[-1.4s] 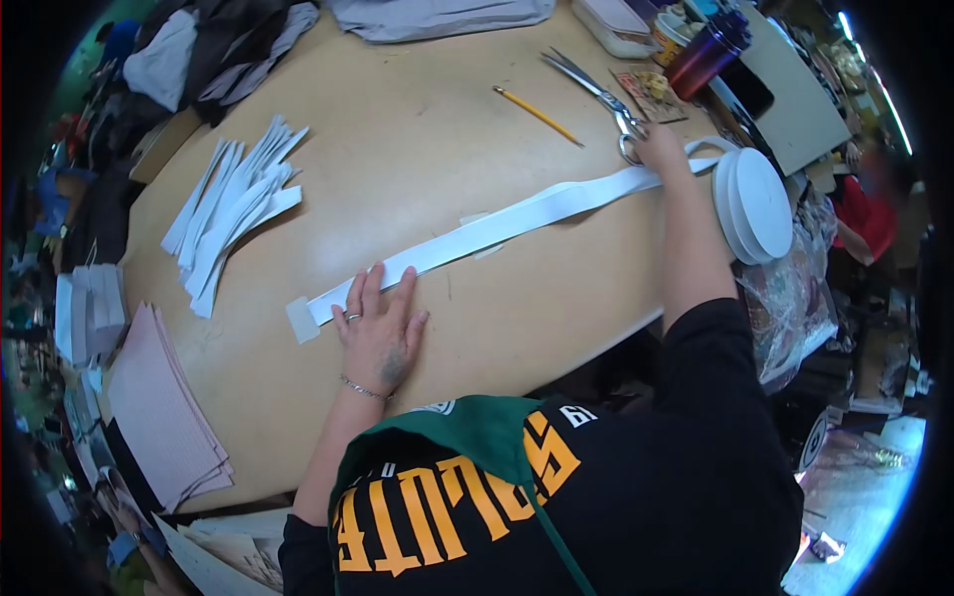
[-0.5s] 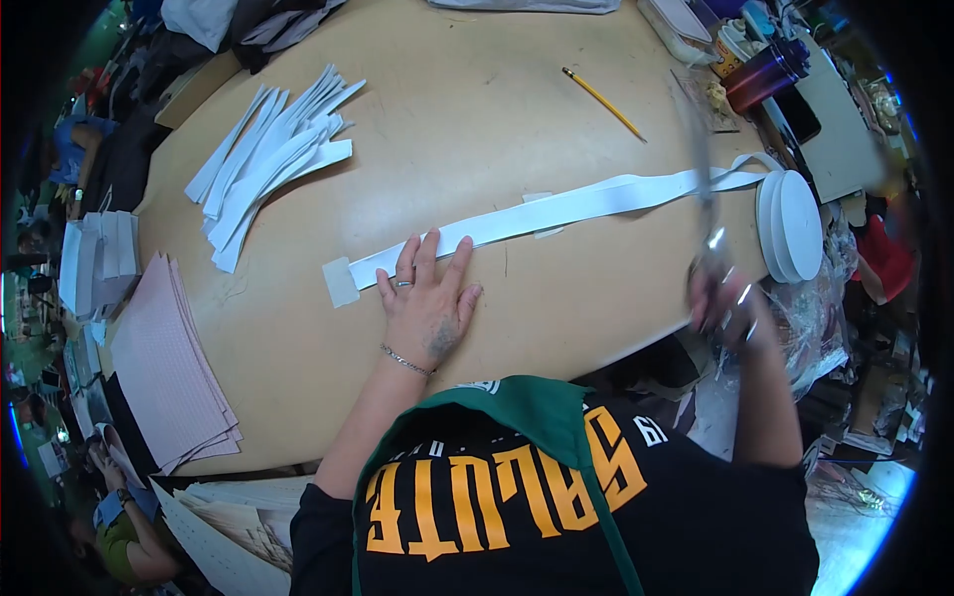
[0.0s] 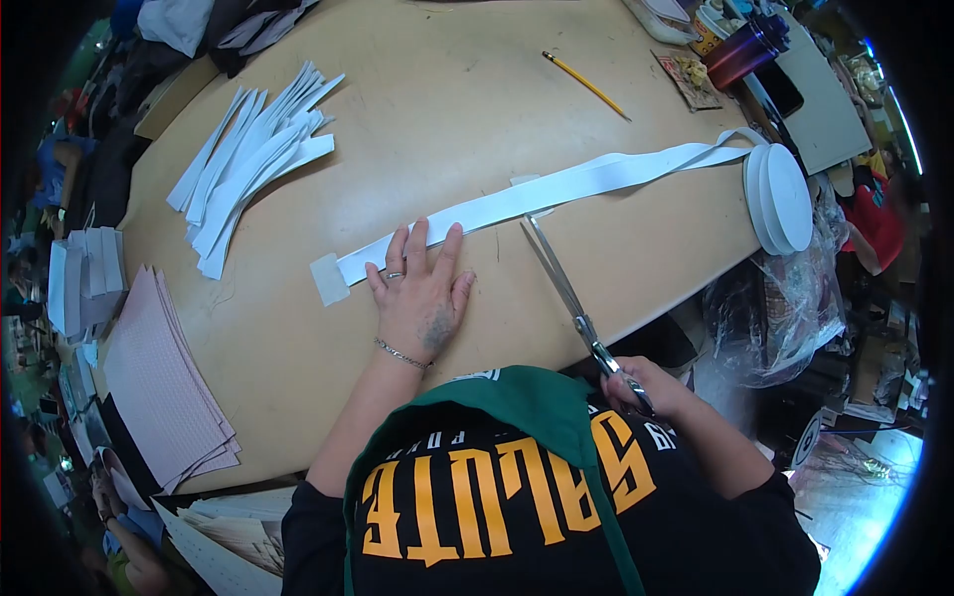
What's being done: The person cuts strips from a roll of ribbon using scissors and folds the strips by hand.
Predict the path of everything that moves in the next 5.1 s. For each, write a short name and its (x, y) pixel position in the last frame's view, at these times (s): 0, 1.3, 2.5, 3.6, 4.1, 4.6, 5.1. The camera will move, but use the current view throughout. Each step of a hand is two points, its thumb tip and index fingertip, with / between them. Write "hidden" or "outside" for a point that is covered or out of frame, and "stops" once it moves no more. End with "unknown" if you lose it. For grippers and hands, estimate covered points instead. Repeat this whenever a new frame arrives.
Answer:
large silver scissors: (581, 320) (560, 284) (560, 279) (592, 287) (604, 298) (587, 273) (570, 257)
long doubled white ribbon: (552, 189) (548, 188) (544, 185) (576, 184) (587, 186) stops
right hand: (598, 381)/(608, 396) (566, 339)/(583, 368) (561, 336)/(573, 363) (623, 349)/(617, 372) (626, 349)/(625, 379) (598, 313)/(599, 354) (577, 295)/(586, 343)

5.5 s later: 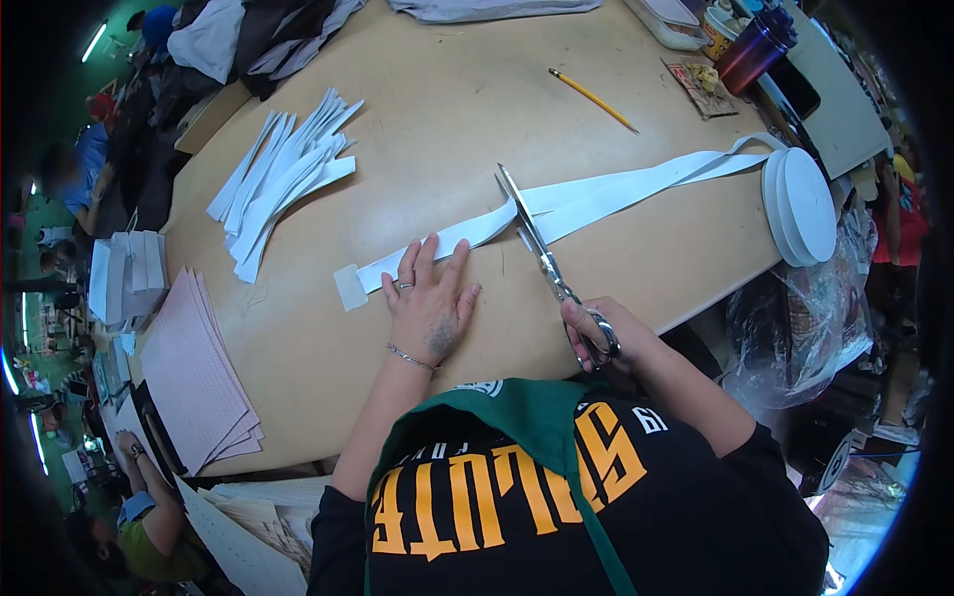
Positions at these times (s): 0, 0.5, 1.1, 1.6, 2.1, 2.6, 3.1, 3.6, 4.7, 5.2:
large silver scissors: (547, 264) (548, 265) (543, 259) (649, 118) (654, 86) stops
short white ribbon strips: hidden hidden hidden (443, 245) (441, 244) (439, 246) (439, 245) (430, 251) (285, 155) hidden
long doubled white ribbon: (576, 203) (575, 202) (582, 200) (617, 191) (617, 191) (617, 191) (617, 191) (617, 191) (617, 191) (630, 187)
right hand: (560, 299)/(578, 346) (569, 298)/(577, 345) (552, 292)/(576, 338) (643, 157)/(662, 190) (612, 162)/(599, 151) (519, 267)/(518, 230) (513, 248)/(507, 219) (498, 236)/(491, 213) (338, 125)/(324, 93) (596, 236)/(590, 208)

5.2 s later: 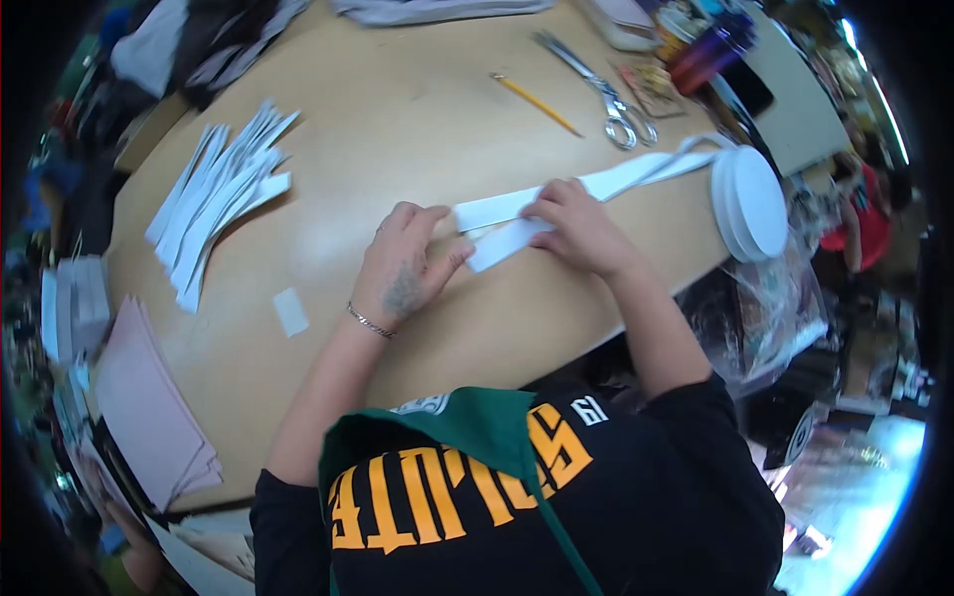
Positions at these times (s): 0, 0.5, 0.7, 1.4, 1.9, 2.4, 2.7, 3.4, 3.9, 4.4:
long doubled white ribbon: (574, 195) (598, 192) (597, 191) (594, 191) (604, 193) (629, 197) (582, 206) (549, 226) (530, 255) (509, 278)
left hand: (459, 249)/(445, 214) (465, 210)/(461, 198) (451, 197)/(452, 200) (474, 229)/(463, 213) (482, 222)/(469, 191) (492, 234)/(472, 198) (393, 279)/(368, 243) (347, 348)/(326, 324) (353, 336)/(327, 304) (354, 326)/(329, 294)
right hand: (538, 246)/(532, 218) (539, 222)/(537, 212) (536, 214)/(532, 209) (525, 206)/(524, 207) (678, 178)/(714, 150) (762, 235)/(757, 244) (766, 251)/(762, 247) (776, 226)/(769, 228) (572, 204)/(565, 175) (376, 317)/(369, 304)

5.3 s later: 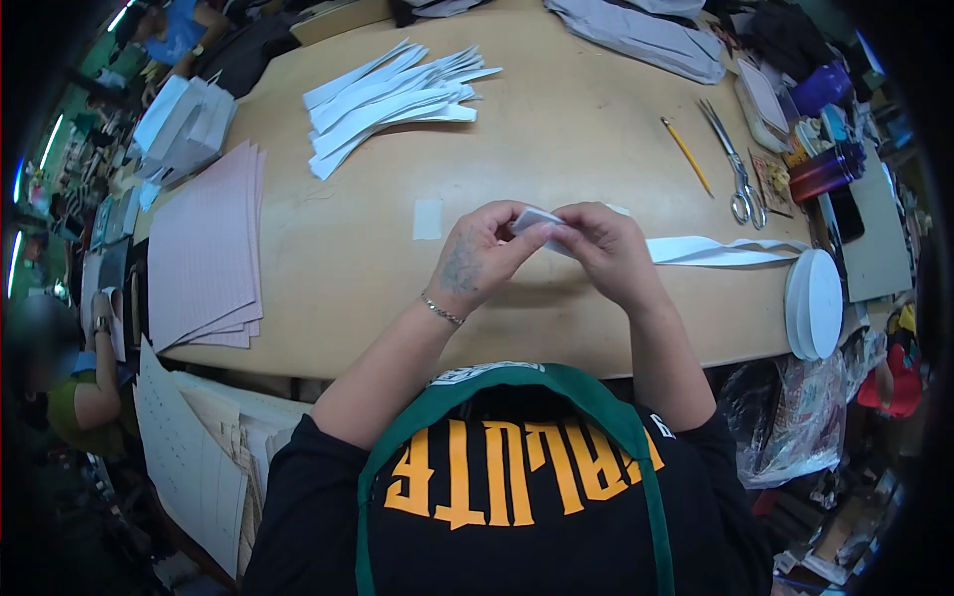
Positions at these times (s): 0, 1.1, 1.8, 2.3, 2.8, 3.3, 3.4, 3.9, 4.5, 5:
long doubled white ribbon: (663, 250) (623, 221) (618, 243) (604, 242) (608, 243) (612, 240) (605, 240) stops
left hand: (540, 227)/(539, 219) (425, 204)/(428, 205) (471, 222)/(475, 231) (476, 229)/(481, 221) (475, 228)/(483, 225) (444, 216)/(449, 215) (452, 215)/(457, 218) (451, 215)/(463, 216) (448, 216)/(456, 213) (429, 222)/(424, 217)
right hand: (552, 231)/(548, 220) (639, 212)/(661, 222) (509, 253)/(510, 212) (488, 240)/(485, 213) (487, 247)/(482, 220) (491, 264)/(489, 204) (477, 253)/(477, 196) (467, 241)/(464, 207) (468, 244)/(471, 198) (486, 232)/(483, 210)

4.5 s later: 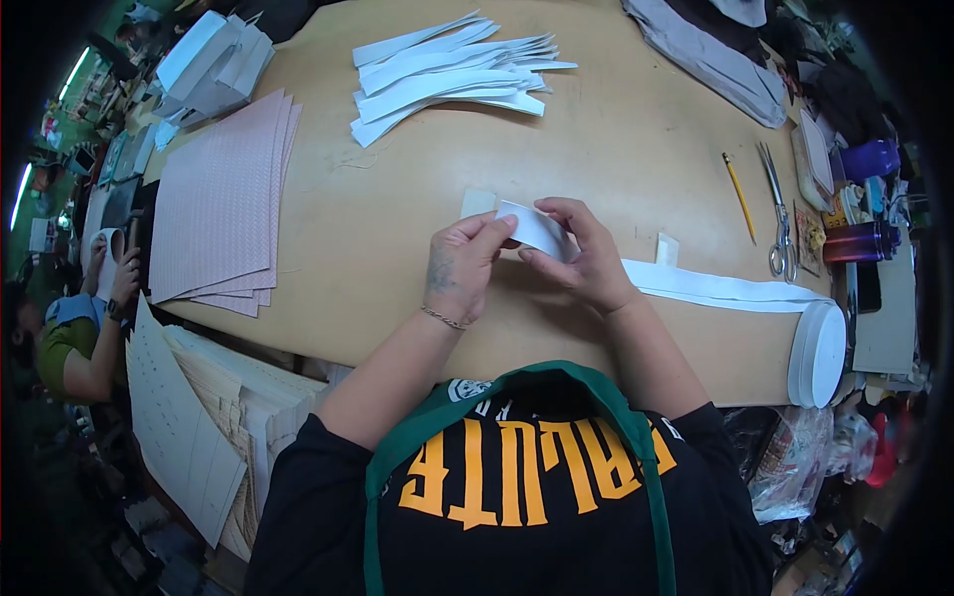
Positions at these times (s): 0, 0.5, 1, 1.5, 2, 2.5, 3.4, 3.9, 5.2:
long doubled white ribbon: (656, 279) (655, 272) (652, 253) (637, 250) (625, 247) (625, 250) (621, 249) (623, 250) (643, 250)
left hand: (510, 219)/(517, 216) (480, 216)/(474, 209) (488, 229)/(483, 220) (489, 230)/(487, 223) (489, 232)/(487, 227) (488, 231)/(486, 226) (488, 231)/(485, 227) (466, 223)/(469, 215) (500, 219)/(504, 210)
right hand: (525, 253)/(538, 205) (540, 239)/(541, 215) (539, 233)/(538, 216) (526, 236)/(525, 217) (522, 234)/(513, 217) (525, 238)/(506, 213) (526, 236)/(504, 212) (523, 235)/(503, 211) (612, 265)/(611, 226)

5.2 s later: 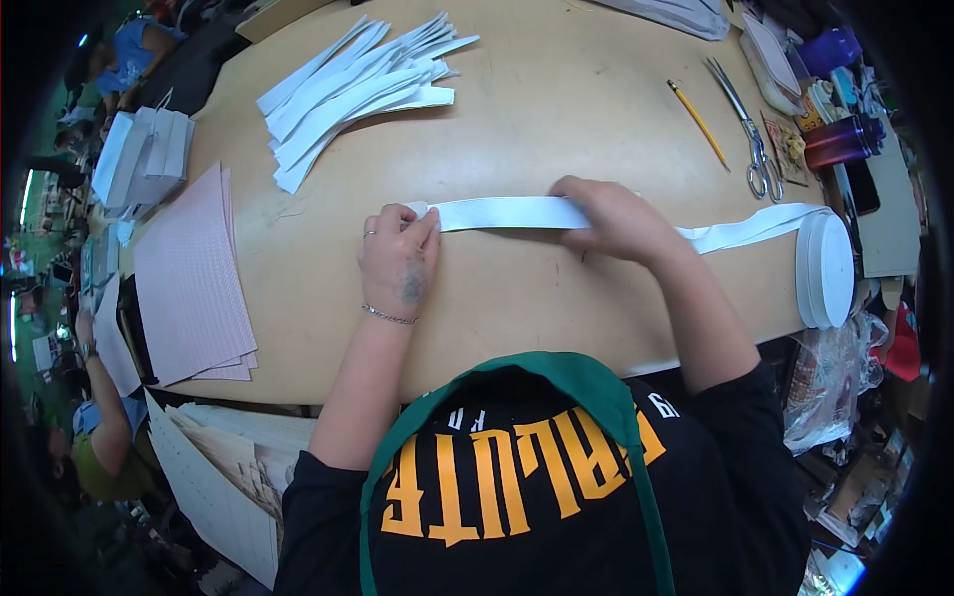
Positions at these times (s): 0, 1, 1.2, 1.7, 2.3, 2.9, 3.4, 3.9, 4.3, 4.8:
long doubled white ribbon: (596, 215) (622, 208) (621, 207) (619, 206) (611, 205) (596, 206) (599, 206) (596, 205) (592, 205) (619, 205)
left hand: (435, 227)/(437, 216) (434, 227)/(435, 214) (435, 227)/(436, 214) (433, 227)/(434, 213) (433, 226)/(432, 214) (432, 226)/(434, 217) (431, 225)/(431, 216) (431, 226)/(431, 216) (430, 227)/(429, 216) (569, 250)/(575, 221)
right hand: (566, 240)/(555, 198) (648, 209)/(639, 191) (648, 207)/(640, 190) (640, 221)/(632, 210) (637, 232)/(622, 205) (632, 236)/(621, 204) (633, 236)/(620, 203) (632, 238)/(607, 207) stops

